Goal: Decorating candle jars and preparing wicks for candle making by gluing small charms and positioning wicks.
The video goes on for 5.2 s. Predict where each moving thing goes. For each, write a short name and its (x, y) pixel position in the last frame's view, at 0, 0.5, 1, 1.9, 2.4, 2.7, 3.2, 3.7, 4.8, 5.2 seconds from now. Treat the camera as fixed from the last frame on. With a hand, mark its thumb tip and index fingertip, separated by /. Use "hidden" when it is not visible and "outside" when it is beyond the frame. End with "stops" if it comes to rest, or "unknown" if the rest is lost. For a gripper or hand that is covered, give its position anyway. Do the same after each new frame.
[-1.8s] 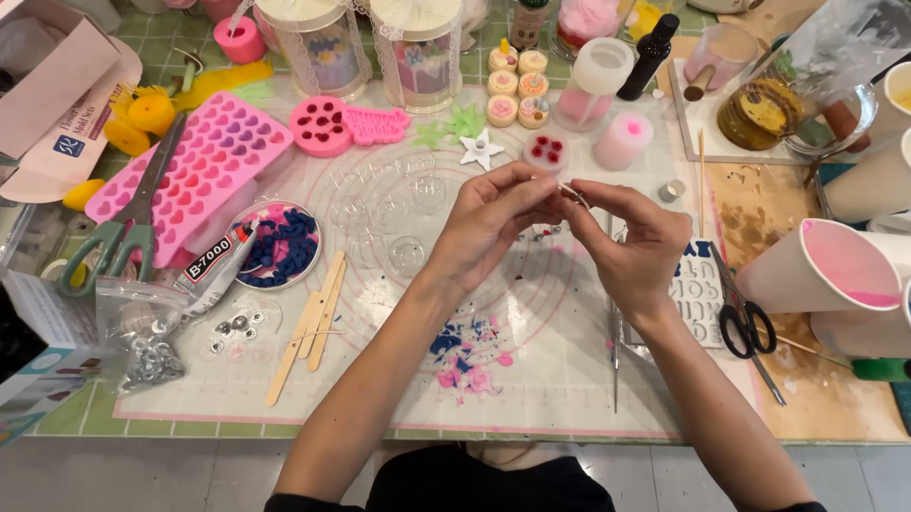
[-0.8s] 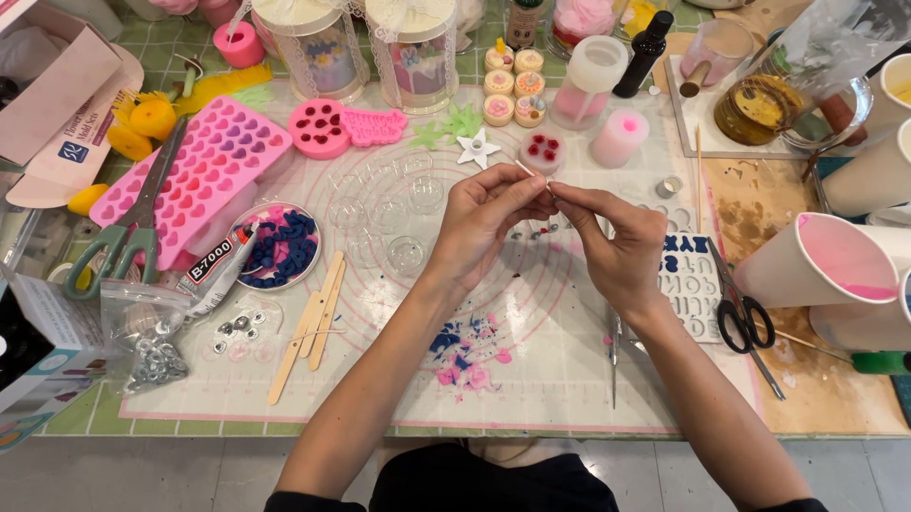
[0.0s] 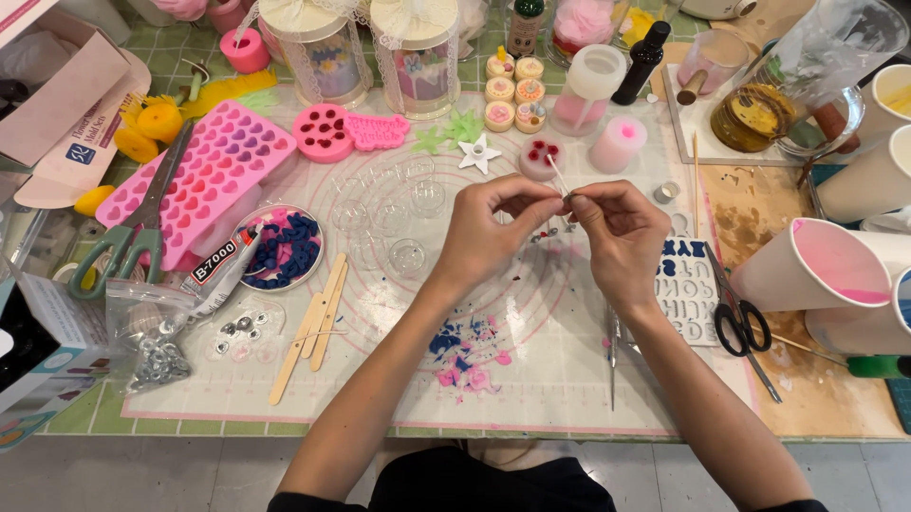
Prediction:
short white candle wick: (558, 175) (551, 208) (553, 213) (543, 220) (544, 215) (527, 221) (515, 216) (516, 207) stops
small metal wick tab: (568, 198) (553, 208) (553, 217) (545, 224) (545, 216) (534, 223) (518, 226) stops
short white candle wick: (326, 333) (326, 333) (326, 333) (326, 333) (326, 333) (326, 333) (326, 333) (326, 333) (297, 347) (329, 334)
left hand: (555, 206)/(557, 199) (546, 214)/(542, 208) (547, 226)/(540, 220) (537, 230)/(533, 224) (537, 224)/(533, 217) (509, 177)/(504, 176) (499, 171)/(496, 172) (498, 170)/(495, 168) (218, 355)/(221, 344) (236, 346)/(233, 342)
right hand: (579, 199)/(579, 193) (561, 213)/(557, 205) (562, 219)/(558, 214) (557, 225)/(550, 220) (553, 219)/(552, 209) (541, 224)/(541, 217) (526, 232)/(526, 224) (532, 221)/(530, 215) (304, 357)/(298, 343) (292, 344)/(288, 338)

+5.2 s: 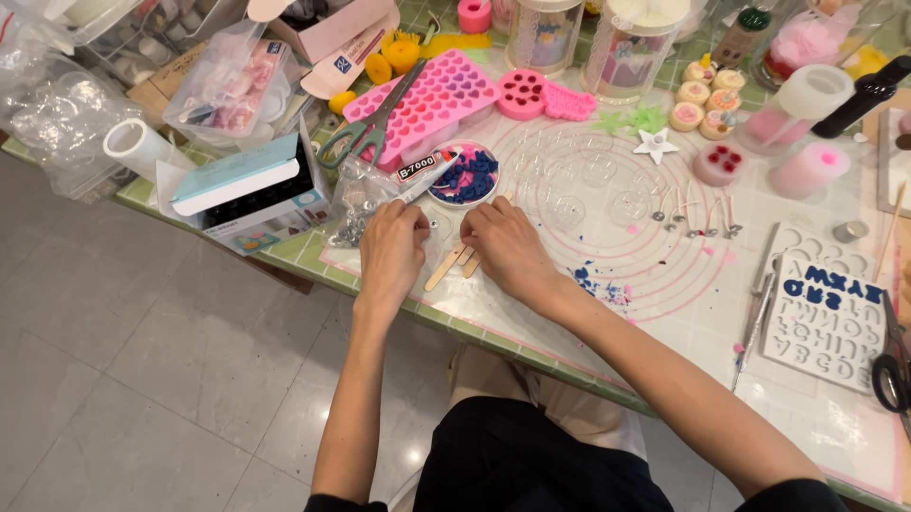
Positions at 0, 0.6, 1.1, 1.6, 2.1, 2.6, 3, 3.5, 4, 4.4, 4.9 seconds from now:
short white candle wick: (505, 243) (575, 233) (630, 244) (656, 245) (661, 268) (675, 272) (784, 257) (878, 242) (879, 241) (894, 240) outside
small metal wick tab: hidden (570, 231) (634, 246) (662, 245) hidden hidden hidden hidden hidden hidden hidden
left hand: (421, 232)/(422, 227) (566, 225)/(569, 223) (623, 242)/(629, 234) (657, 251)/(664, 235) (667, 277)/(687, 261) (686, 276)/(695, 267) (793, 267)/(805, 260) (863, 222)/(868, 211) (866, 220)/(867, 215) (880, 219)/(880, 211) outside
right hand: (468, 244)/(468, 236) (593, 246)/(587, 238) (652, 254)/(638, 252) (673, 260)/(663, 253) (680, 274)/(655, 267) (698, 282)/(675, 279) (805, 271)/(772, 254) outside outside outside outside

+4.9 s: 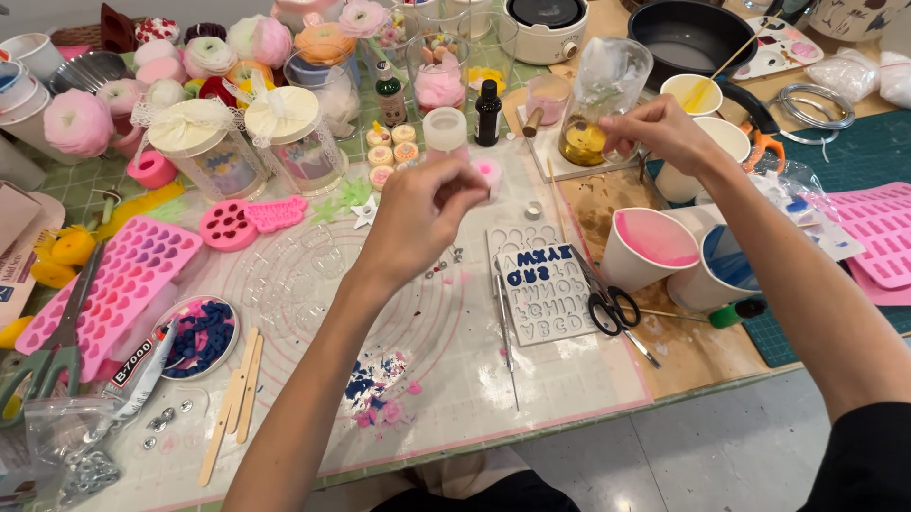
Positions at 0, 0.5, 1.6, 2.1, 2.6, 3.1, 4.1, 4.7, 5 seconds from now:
short white candle wick: (519, 172) (548, 117) (548, 116) (473, 140) (385, 251) (378, 286) (392, 288) stops
glass pitcher of melted wax: (599, 105) (574, 120) (579, 117) (597, 117) (584, 124) stops
left hand: (481, 194)/(478, 187) (531, 105)/(527, 107) (536, 103)/(535, 102) (457, 144)/(457, 146) (365, 247)/(370, 254) (361, 284)/(367, 290) (380, 289)/(389, 285) (374, 284)/(386, 281) (375, 284)/(386, 280)
right hand: (604, 124)/(607, 147) (590, 173)/(601, 179) (600, 169)/(597, 171) (613, 139)/(609, 154) (589, 133)/(619, 138) (375, 303)/(371, 273) (397, 300)/(395, 279) (409, 293)/(399, 276) (411, 288)/(400, 277)

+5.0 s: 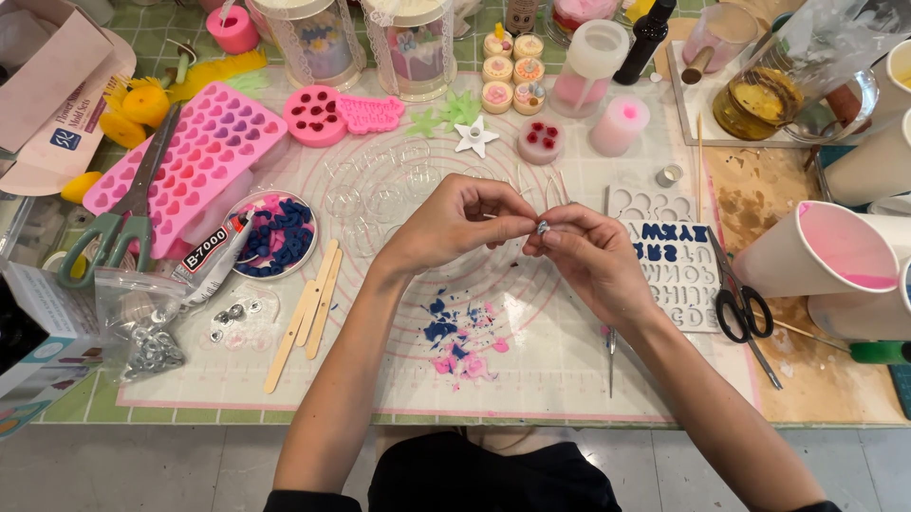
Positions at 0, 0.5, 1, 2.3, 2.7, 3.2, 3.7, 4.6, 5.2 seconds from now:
short white candle wick: (534, 225) (537, 225) (539, 226) (523, 200) stops
left hand: (523, 225)/(531, 222) (527, 228)/(529, 227) (528, 227)/(529, 228) (534, 212)/(541, 206) (533, 211)/(542, 206) (532, 209)/(539, 206) (533, 211)/(538, 209) (537, 222)/(542, 215) (532, 218)/(530, 218)
right hand: (555, 237)/(544, 221) (561, 234)/(546, 225) (556, 233)/(543, 223) (566, 229)/(556, 227) (568, 228)/(560, 227) (568, 227)/(560, 226) (568, 228)/(559, 226) (570, 223)/(558, 215) (552, 236)/(547, 227)

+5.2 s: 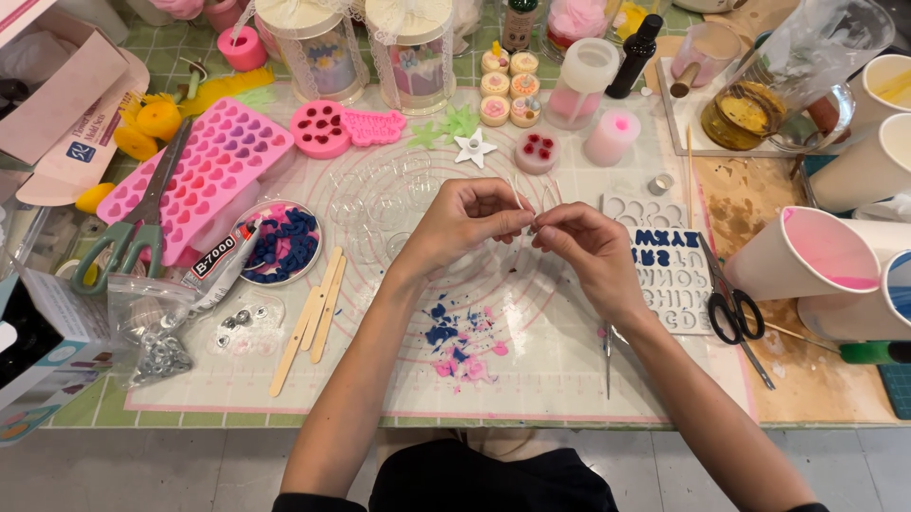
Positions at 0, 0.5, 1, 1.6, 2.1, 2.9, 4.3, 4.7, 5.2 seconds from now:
short white candle wick: (521, 201) (611, 193) (576, 210) (563, 226) (550, 243) stops
small metal wick tab: (535, 223) (610, 191) (579, 216) stops
glass pitcher of melted wax: (777, 82) (777, 82) (777, 82) (777, 82) hidden hidden (806, 83) (797, 85) (779, 79)
short white candle wick: hidden hidden hidden hidden hidden hidden (737, 68) (797, 56) hidden
left hand: (526, 217)/(525, 218) (500, 192)/(507, 175) (491, 191)/(500, 179) (360, 167)/(362, 141) (231, 314)/(239, 299) (240, 302)/(240, 289) (735, 29)/(730, 19) (797, 40)/(800, 31) (740, 87)/(752, 83)
right hand: (546, 235)/(540, 226) (618, 197)/(618, 190) (584, 223)/(585, 215) (580, 213)/(578, 194) (611, 194)/(611, 168) (647, 198)/(646, 179) (802, 137)/(804, 151) (775, 158)/(788, 136) (768, 167)/(783, 134)

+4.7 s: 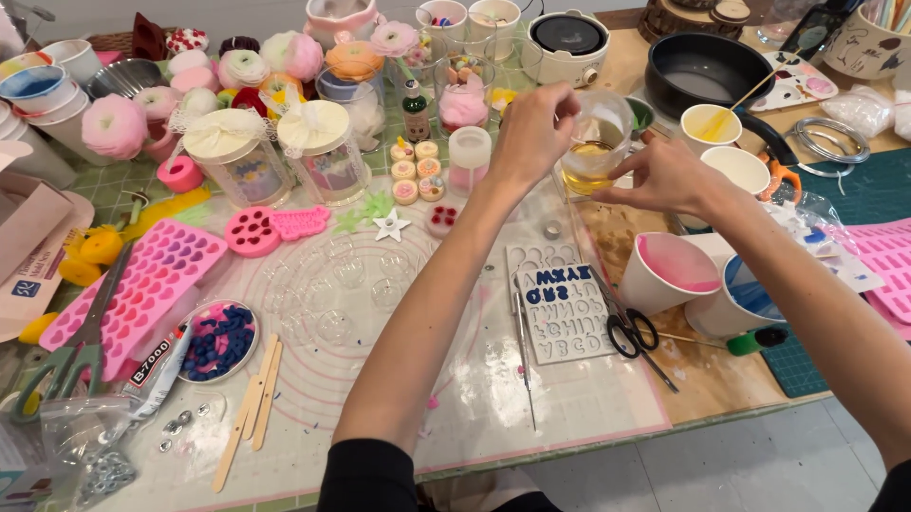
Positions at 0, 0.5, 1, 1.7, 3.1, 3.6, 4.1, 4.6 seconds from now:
glass pitcher of melted wax: (595, 144) (578, 142) (574, 144) (599, 142) (479, 218) stops
short white candle wick: (576, 125) hidden hidden (541, 112) (327, 350) (274, 383) (267, 383) (276, 376)
small metal wick tab: hidden hidden hidden hidden hidden hidden (140, 429) (275, 372)
left hand: (572, 114)/(572, 108) (561, 150)/(567, 146) (562, 148)/(564, 148) (532, 110)/(527, 107) (321, 357)/(325, 357) (124, 449)/(119, 440) (149, 434)/(139, 433) (259, 383)/(273, 371)
right hand: (600, 199)/(611, 180) (595, 207)/(604, 179) (593, 206)/(600, 179) (612, 191)/(623, 180) (330, 366)/(328, 354) (287, 391)/(278, 380) (285, 387)/(279, 381) (295, 386)/(288, 376)

